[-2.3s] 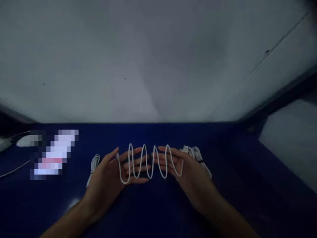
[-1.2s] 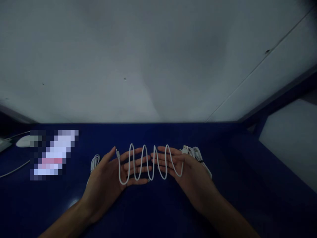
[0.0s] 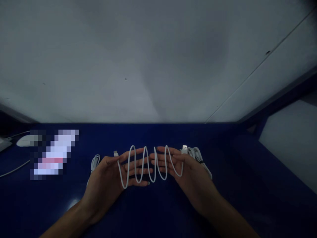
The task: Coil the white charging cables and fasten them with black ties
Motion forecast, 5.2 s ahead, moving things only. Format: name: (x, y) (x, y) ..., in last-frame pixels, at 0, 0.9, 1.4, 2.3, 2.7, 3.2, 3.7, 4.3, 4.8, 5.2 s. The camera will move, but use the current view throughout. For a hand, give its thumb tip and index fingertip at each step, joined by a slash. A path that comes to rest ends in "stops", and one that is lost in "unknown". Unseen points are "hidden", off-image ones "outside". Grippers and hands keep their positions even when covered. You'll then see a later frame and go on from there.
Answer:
white charging cable: (150, 165) (149, 165) (149, 164) (150, 165) (149, 164) (144, 167) (144, 168) (144, 170) (145, 175) (146, 176)
left hand: (122, 154)/(143, 148) (120, 154)/(140, 144) (121, 151)/(136, 143) (119, 148)/(138, 146) (119, 149)/(136, 144) (125, 151)/(142, 145) (120, 148)/(139, 141) (131, 156)/(144, 161) (137, 161)/(147, 161) (144, 167)/(151, 162)
right hand: (172, 152)/(158, 149) (173, 152)/(157, 150) (173, 150)/(157, 150) (173, 150)/(160, 149) (172, 149)/(159, 148) (163, 153)/(147, 151) (163, 155)/(155, 146) (156, 159)/(145, 156) (158, 157)/(151, 176) (153, 161)/(148, 179)

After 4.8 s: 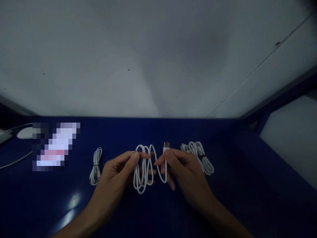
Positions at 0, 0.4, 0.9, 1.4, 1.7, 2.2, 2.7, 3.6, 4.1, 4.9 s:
white charging cable: (149, 167) (149, 167) (150, 168) (150, 170) (150, 170) (150, 170) (150, 170) (148, 170) (153, 171) (155, 172)
left hand: (141, 153)/(149, 153) (147, 159)/(154, 155) (148, 161)/(154, 154) (149, 159)/(156, 156) (148, 160)/(157, 157) (149, 160)/(156, 156) (149, 161)/(157, 159) (151, 162)/(159, 170) (149, 160)/(165, 161) (150, 161)/(165, 166)
right hand: (162, 149)/(155, 167) (157, 153)/(151, 171) (155, 156)/(152, 175) (154, 156)/(147, 173) (154, 157)/(151, 176) (154, 156)/(150, 175) (154, 155)/(150, 175) (149, 162)/(150, 173) (151, 160)/(150, 172) (151, 160)/(156, 181)

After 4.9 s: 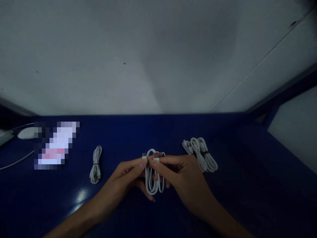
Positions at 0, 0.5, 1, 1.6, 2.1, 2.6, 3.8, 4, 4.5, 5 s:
white charging cable: (154, 171) (154, 173) (153, 173) (155, 173) (154, 174) (153, 171) (152, 166) (151, 166) (153, 165) (153, 157)
left hand: (148, 160)/(164, 165) (148, 161)/(164, 164) (147, 161)/(163, 165) (149, 161)/(164, 167) (148, 160)/(164, 166) (148, 158)/(161, 156) (142, 156)/(150, 171) (141, 157)/(154, 166) (143, 155)/(154, 146) (133, 148)/(149, 142)
right hand: (150, 159)/(155, 181) (150, 158)/(151, 178) (149, 159)/(151, 178) (150, 161)/(151, 177) (149, 160)/(151, 177) (154, 157)/(152, 175) (162, 150)/(154, 147) (161, 153)/(152, 151) (163, 160)/(153, 159) (171, 145)/(157, 140)

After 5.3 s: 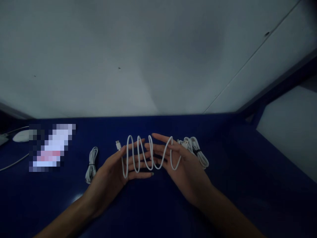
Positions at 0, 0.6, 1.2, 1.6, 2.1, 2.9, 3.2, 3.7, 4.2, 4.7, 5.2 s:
white charging cable: (148, 155) (149, 153) (150, 154) (149, 155) (149, 155) (149, 156) (147, 164) (139, 180) (149, 192) (152, 190) (154, 189)
left hand: (129, 147)/(143, 141) (129, 146)/(140, 140) (127, 147)/(140, 141) (126, 148)/(139, 140) (126, 149)/(139, 140) (127, 150)/(140, 142) (132, 150)/(150, 144) (135, 157)/(148, 151) (149, 157)/(154, 197) (158, 168)/(146, 191) (151, 172)/(149, 202)
right hand: (167, 141)/(155, 135) (169, 144)/(158, 139) (167, 145)/(158, 140) (167, 146)/(158, 141) (167, 147)/(158, 142) (167, 145)/(155, 142) (157, 149)/(143, 150) (135, 182)/(136, 169) (147, 171)/(153, 184) (152, 169)/(157, 175) (159, 182)/(160, 194)

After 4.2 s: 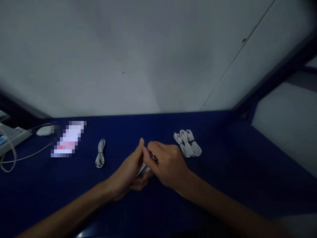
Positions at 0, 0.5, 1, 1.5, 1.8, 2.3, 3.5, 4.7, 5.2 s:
white charging cable: (147, 166) (149, 166) (151, 166) (156, 166) (159, 165) (156, 166) (139, 140) (149, 145) (149, 146)
left hand: (147, 140)/(150, 172) (154, 150)/(145, 169) (150, 156)/(148, 179) unknown
right hand: (145, 149)/(150, 161) (149, 150)/(154, 157) (155, 159)/(156, 170) (155, 153)/(159, 168) (155, 151)/(161, 169) (154, 151)/(159, 169) (159, 141)/(161, 143) (150, 150)/(149, 151) (148, 151)/(153, 150)

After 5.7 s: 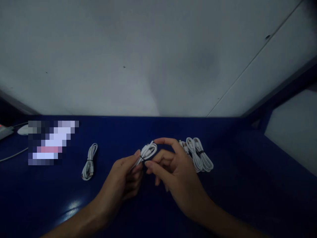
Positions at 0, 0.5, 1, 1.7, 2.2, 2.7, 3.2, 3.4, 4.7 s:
black cable tie: (142, 158) (144, 161) (144, 163) (145, 162) (146, 161) (148, 160) (149, 159) (150, 160) (152, 158)
left hand: (144, 149)/(133, 173) (146, 150)/(142, 178) (145, 149)/(137, 180) (148, 160)/(151, 166) (146, 155)/(148, 172) (154, 162)/(154, 170) (149, 160)/(148, 167) (150, 160)/(150, 167) (154, 160)/(156, 162)
right hand: (146, 162)/(153, 145) (145, 166)/(141, 158) (145, 163)/(147, 167) (144, 164)/(148, 170) (148, 159)/(151, 168) (152, 158)/(153, 167) (151, 160)/(151, 169) (151, 160)/(153, 174) (153, 161)/(160, 178)

